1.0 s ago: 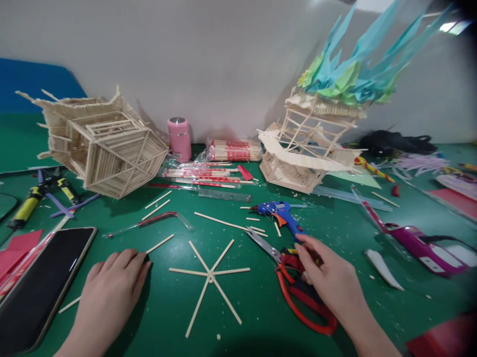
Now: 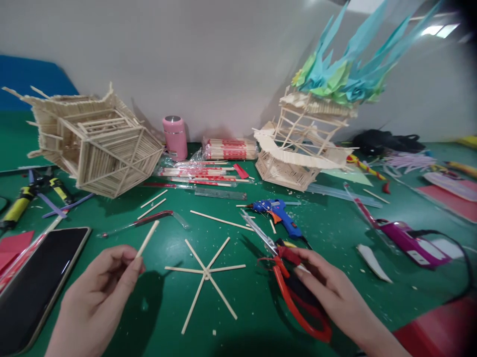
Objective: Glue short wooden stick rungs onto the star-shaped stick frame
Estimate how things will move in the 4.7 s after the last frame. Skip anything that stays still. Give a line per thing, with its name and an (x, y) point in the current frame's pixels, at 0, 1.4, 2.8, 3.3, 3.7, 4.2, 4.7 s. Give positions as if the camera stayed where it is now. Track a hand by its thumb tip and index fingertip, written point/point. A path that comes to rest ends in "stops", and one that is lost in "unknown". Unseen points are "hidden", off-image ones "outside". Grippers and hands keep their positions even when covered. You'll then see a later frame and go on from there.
scissors with red and yellow handles: (287, 264) (238, 250) (251, 245) (259, 239) (264, 236) (231, 237) (218, 233)
long wooden stick: (130, 271) (203, 288) hidden hidden hidden (212, 272) (204, 265)
left hand: (141, 262)/(134, 257) (229, 269)/(228, 269) unknown
right hand: (295, 264)/(284, 251) (248, 282)/(249, 237) (255, 272)/(260, 237) (256, 259)/(258, 230) (266, 255)/(265, 228) (235, 285)/(248, 224) (251, 267)/(247, 273)

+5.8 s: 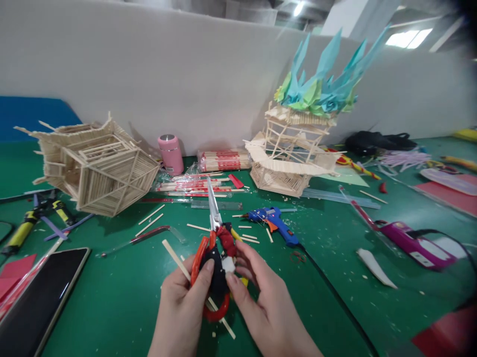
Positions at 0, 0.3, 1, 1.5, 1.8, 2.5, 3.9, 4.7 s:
scissors with red and yellow handles: (218, 250) (224, 250) (217, 255) (216, 252) (226, 259) (275, 255) (286, 258) (281, 286)
long wooden stick: (198, 288) (203, 290) (201, 290) (198, 284) (206, 291) (176, 285) (167, 282) (172, 325)
left hand: (215, 259)/(217, 254) (223, 262)/(222, 257) (217, 260)/(218, 262) (216, 252)/(216, 250) (227, 261)/(227, 262) (200, 271)/(204, 256) (190, 281)/(195, 271) (196, 315)/(198, 302)
right hand: (231, 272)/(230, 242) (232, 254)/(233, 240) (228, 258)/(222, 249) (240, 269)/(232, 269) (232, 279)/(226, 249) (258, 259)/(257, 244) (260, 262)/(260, 247) (268, 289)/(271, 274)

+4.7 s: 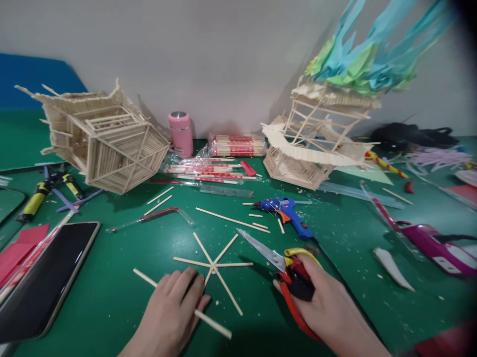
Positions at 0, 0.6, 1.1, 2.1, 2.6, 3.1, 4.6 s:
scissors with red and yellow handles: (294, 278) (312, 277) (322, 281) (288, 283) (297, 277) (298, 268) (296, 262)
long wooden stick: (181, 302) (203, 320) (180, 311) (182, 272) (165, 285) (169, 272) (174, 258)
star-shaped stick frame: (213, 266) (213, 266) (213, 266) (213, 266) (213, 266) (213, 266) (216, 240)
left hand: (205, 296)/(207, 284) (224, 311)/(232, 308) (207, 298)/(208, 306) (195, 268)/(197, 288) (195, 268)/(198, 277) (198, 267)/(206, 265) (202, 262)/(209, 258)
right hand: (279, 279)/(283, 265) (291, 280)/(299, 266) (302, 281)/(309, 271) (274, 292)/(281, 278) (291, 282)/(294, 270) (291, 276)/(292, 255) (230, 261)/(222, 257)

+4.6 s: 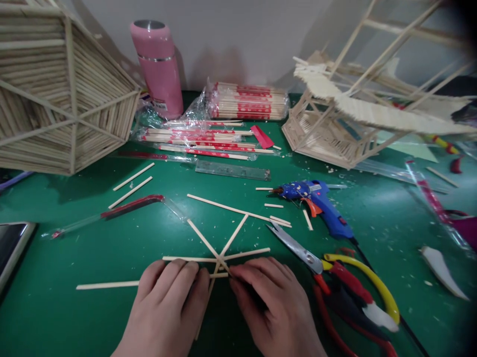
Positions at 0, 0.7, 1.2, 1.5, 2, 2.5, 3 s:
long wooden stick: (153, 283) (145, 285) (143, 286) stops
left hand: (198, 290)/(209, 272) (198, 279)/(212, 272) (201, 277)/(211, 267) (201, 278)/(210, 267) (206, 277)/(210, 267) (202, 278)/(209, 268) (202, 276)/(208, 268)

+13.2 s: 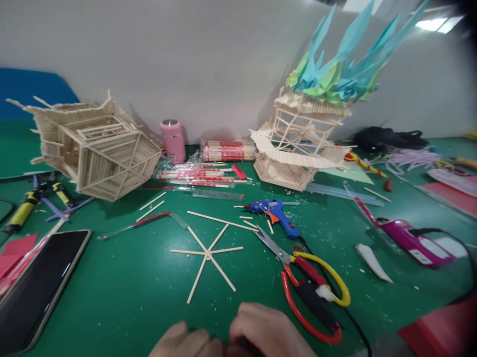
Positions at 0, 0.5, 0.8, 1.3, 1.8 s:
long wooden stick: hidden hidden hidden (108, 305) (126, 295)
tiny wooden stick rung: hidden hidden hidden (226, 274) (208, 265)

